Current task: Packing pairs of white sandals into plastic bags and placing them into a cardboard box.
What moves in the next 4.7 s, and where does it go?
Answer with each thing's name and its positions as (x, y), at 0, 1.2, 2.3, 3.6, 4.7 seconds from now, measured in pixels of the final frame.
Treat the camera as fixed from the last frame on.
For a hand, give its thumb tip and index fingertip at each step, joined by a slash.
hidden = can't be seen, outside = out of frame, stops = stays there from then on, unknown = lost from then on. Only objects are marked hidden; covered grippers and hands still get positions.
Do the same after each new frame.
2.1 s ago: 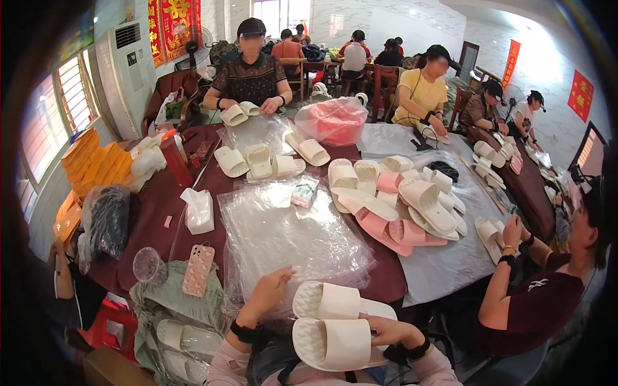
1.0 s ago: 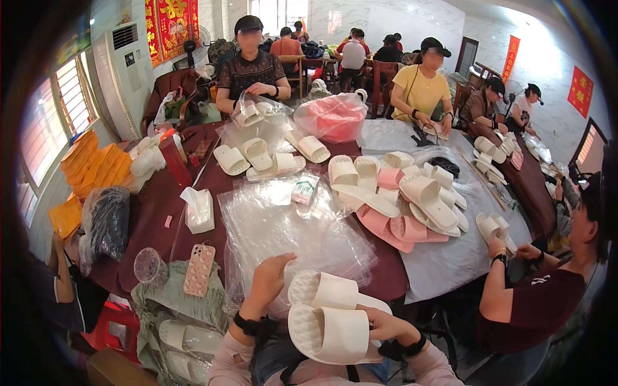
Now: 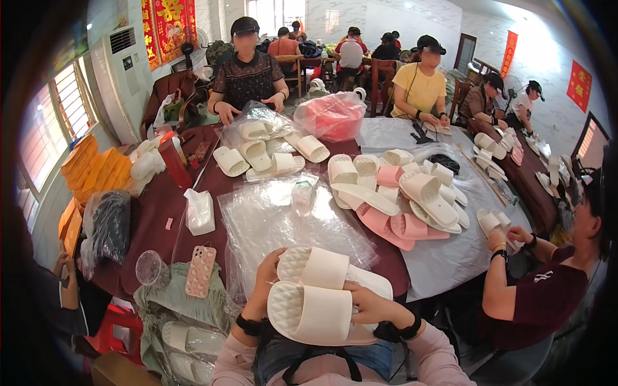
pair of white sandals: (326, 295) (348, 298) (351, 292) (334, 275) (335, 267)
clear plastic bag: (290, 241) (295, 247) (306, 252) (323, 266) (329, 261)
left hand: (294, 269)/(288, 251) (311, 276)/(319, 263) (324, 290)/(334, 269) (336, 260)/(344, 246) (343, 324)/(345, 296)
right hand: (340, 319)/(323, 298) (358, 306)/(347, 293) (337, 301)/(339, 288) (317, 278)/(320, 268) (321, 281)/(326, 272)

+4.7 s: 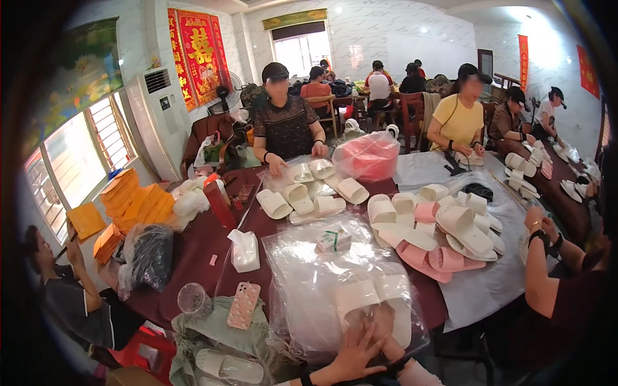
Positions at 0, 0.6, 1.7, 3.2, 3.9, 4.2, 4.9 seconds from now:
pair of white sandals: (375, 303) (385, 292) (371, 293) (396, 299) (248, 385) outside outside
clear plastic bag: (369, 297) (384, 298) (367, 301) (398, 305) outside outside outside
left hand: (380, 356)/(382, 329) (357, 337)/(354, 317) (331, 328)/(329, 311) (323, 349)/(322, 329) outside outside outside
right hand: (360, 316)/(366, 308) (370, 301)/(382, 291) (347, 337)/(348, 318) (421, 324)/(429, 310) (311, 382)/(304, 381) outside outside/(273, 382)

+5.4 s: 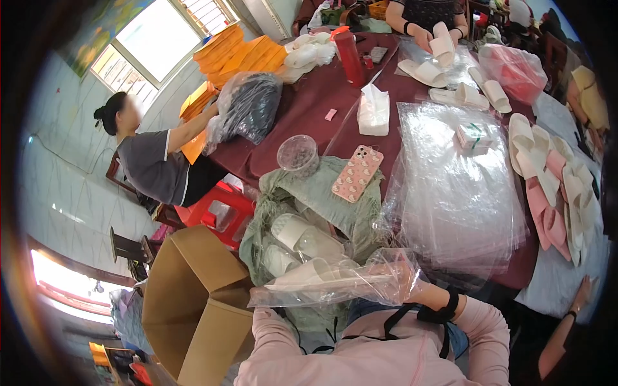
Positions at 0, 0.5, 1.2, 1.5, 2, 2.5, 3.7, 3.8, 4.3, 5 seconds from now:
pair of white sandals: (323, 277) (311, 282) (313, 245) stops
clear plastic bag: (333, 281) (312, 293) (315, 248) stops
green woven sack: (309, 230) (304, 232) (308, 241) (311, 244) (305, 245) (312, 248) (370, 210) stops
small white and green box: (472, 137) (472, 137) (472, 137) (472, 137) (472, 137) (472, 137) (472, 137) (472, 137) (472, 137) (484, 150)
left hand: (254, 279)/(245, 281) (230, 278)/(227, 275) (242, 266)/(245, 270) (247, 279)/(240, 277) (219, 280)/(218, 278) (286, 279)/(279, 271) (452, 239)/(460, 225) (457, 236)/(463, 219) (447, 236)/(454, 218) (448, 239)/(456, 221)
right hand: (373, 293)/(366, 277) (351, 296)/(337, 284) (359, 282)/(343, 266) (362, 271)/(350, 264) (367, 278)/(368, 278) (369, 279)/(370, 279) (462, 232)/(472, 216) (456, 241)/(464, 227) (477, 197)/(485, 172) (465, 165)/(464, 153)

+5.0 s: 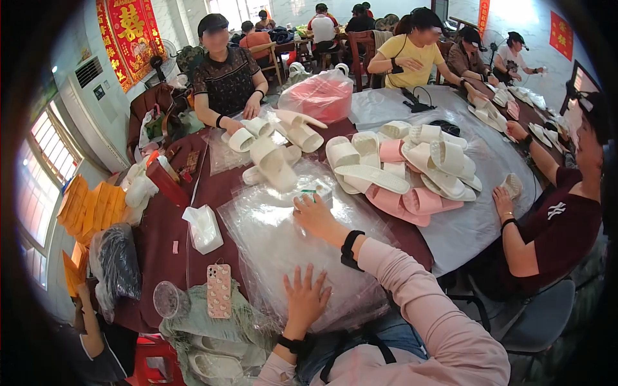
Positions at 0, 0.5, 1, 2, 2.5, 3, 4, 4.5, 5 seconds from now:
small white and green box: (313, 197) (314, 197) (318, 180) stops
pair of white sandals: (436, 174) (436, 174) (436, 174) (440, 174) (438, 202) (422, 245) (402, 256) (376, 258) (352, 263)
right hand: (304, 220)/(298, 211) (315, 211)/(307, 195) (315, 212)/(310, 197) (442, 158)/(454, 155) (428, 204)/(430, 193) (405, 256)/(407, 241) (390, 263)/(408, 243) (376, 263)/(375, 249) (340, 298)/(333, 281)

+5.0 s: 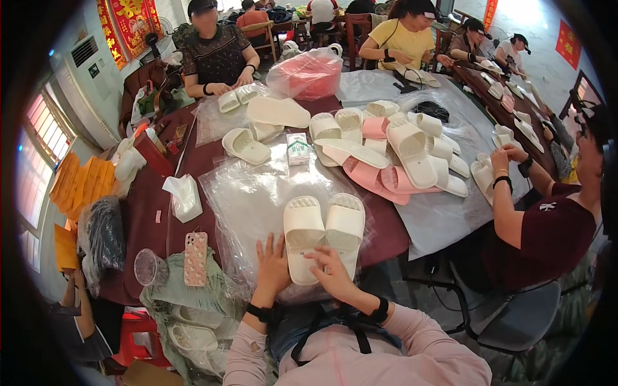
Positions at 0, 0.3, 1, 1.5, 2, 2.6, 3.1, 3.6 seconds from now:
pair of white sandals: (324, 234) (325, 233) (337, 284) (334, 293) (326, 304) (319, 309) (320, 302) (325, 283)
left hand: (299, 263)/(292, 242) (293, 264)/(288, 251) (302, 270)/(303, 250) (286, 262)/(285, 248) (282, 239)/(280, 227) (294, 251)/(294, 237) (287, 263)/(293, 244) (289, 253)/(293, 239)
right hand: (312, 271)/(306, 253) (310, 247)/(312, 230) (357, 302)/(339, 289) (354, 309)/(334, 296) (345, 324)/(323, 308) (337, 326)/(316, 311) (334, 318)/(318, 304) (331, 307)/(319, 293)

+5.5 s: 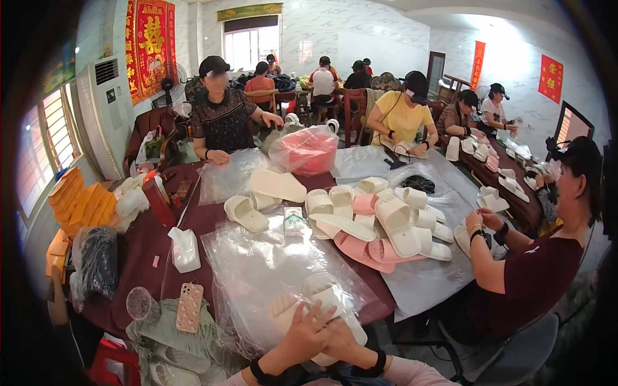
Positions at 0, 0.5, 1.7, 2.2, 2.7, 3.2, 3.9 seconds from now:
pair of white sandals: (317, 317) (308, 302) (298, 291) (297, 291) (297, 290) (298, 286) (298, 280)
left hand: (326, 333)/(336, 319) (278, 309)/(270, 296) (287, 320)/(286, 308) (287, 320)/(284, 306) (286, 322)/(283, 305) (291, 326)/(284, 305) (294, 326)/(289, 307)
right hand: (314, 339)/(313, 327) (300, 318)/(304, 306) (292, 334)/(286, 310) (311, 339)/(307, 308) (323, 337)/(317, 313) (326, 327)/(319, 307) (326, 313)/(329, 292)

